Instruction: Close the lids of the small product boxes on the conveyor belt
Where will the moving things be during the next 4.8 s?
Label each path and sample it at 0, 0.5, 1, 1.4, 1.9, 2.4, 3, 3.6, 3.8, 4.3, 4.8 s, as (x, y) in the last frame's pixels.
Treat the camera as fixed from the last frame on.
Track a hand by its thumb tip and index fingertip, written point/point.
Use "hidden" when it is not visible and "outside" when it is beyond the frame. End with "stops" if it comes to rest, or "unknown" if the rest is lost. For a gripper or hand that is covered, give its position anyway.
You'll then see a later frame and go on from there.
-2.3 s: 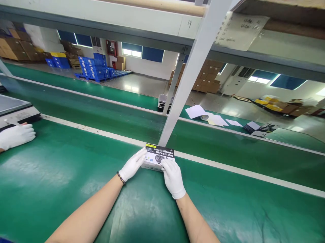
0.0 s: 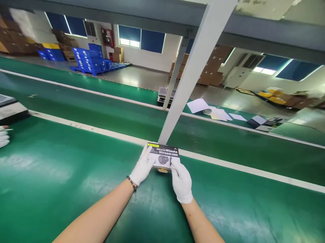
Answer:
small black and white product box: (162, 157) (162, 157) (162, 155) (164, 158) (164, 156) (164, 156) (198, 184) hidden hidden hidden hidden
small black and white product box: hidden hidden hidden hidden hidden hidden hidden outside outside outside (49, 151)
left hand: (153, 157)/(151, 146) (153, 157)/(153, 147) (154, 158)/(154, 148) (154, 158)/(156, 146) (154, 158)/(155, 147) (155, 157)/(154, 146) (160, 161)/(162, 155) (163, 168)/(166, 168) (165, 169)/(164, 170) (156, 163)/(153, 165) (54, 154)/(61, 151)
right hand: (171, 166)/(167, 161) (157, 170)/(164, 165) (162, 165)/(164, 165) (178, 170)/(176, 174) (163, 167)/(161, 163) (164, 165)/(162, 168) (187, 181)/(194, 169) (163, 160)/(160, 156) (164, 160)/(160, 158) (160, 160)/(155, 159) (157, 159)/(153, 158)

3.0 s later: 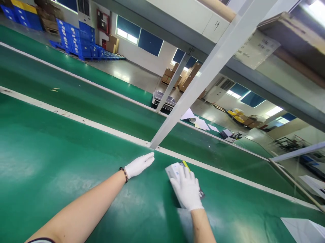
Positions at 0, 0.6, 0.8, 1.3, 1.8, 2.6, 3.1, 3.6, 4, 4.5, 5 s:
small black and white product box: hidden outside outside outside (34, 139) (157, 182) (153, 178) (160, 182) (167, 192) (158, 164) (160, 159)
left hand: (154, 159)/(154, 154) (156, 166)/(157, 166) (157, 167)/(155, 168) (151, 161)/(147, 163) (43, 143)/(50, 140) (161, 178)/(165, 170) (132, 171)/(117, 155) (160, 198)/(160, 182) (159, 200)/(164, 181) (144, 158)/(139, 151) (146, 160)/(147, 154)
right hand: (173, 178)/(180, 168) (156, 159)/(152, 155) (157, 159)/(152, 157) (153, 158)/(147, 158) (151, 158)/(145, 156) (158, 173)/(156, 163) (157, 173)/(154, 166) (156, 173)/(161, 162) (175, 171)/(166, 170) (162, 166)/(160, 159) (162, 165)/(160, 158)

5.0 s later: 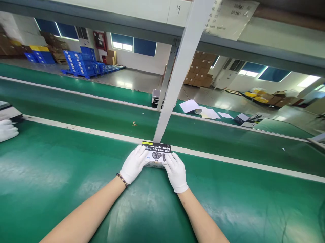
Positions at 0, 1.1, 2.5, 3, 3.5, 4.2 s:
small black and white product box: (155, 155) (157, 154) (156, 155) (155, 153) (156, 152) (170, 167)
left hand: (148, 158)/(149, 153) (147, 154)/(144, 144) (148, 154)/(149, 144) (152, 155)/(148, 142) (151, 155)/(148, 142) (154, 160)/(155, 154)
right hand: (165, 161)/(163, 155) (168, 162)/(165, 158) (171, 147)/(172, 150) (160, 163)/(155, 163) (156, 161)/(156, 166) (161, 173)/(162, 158)

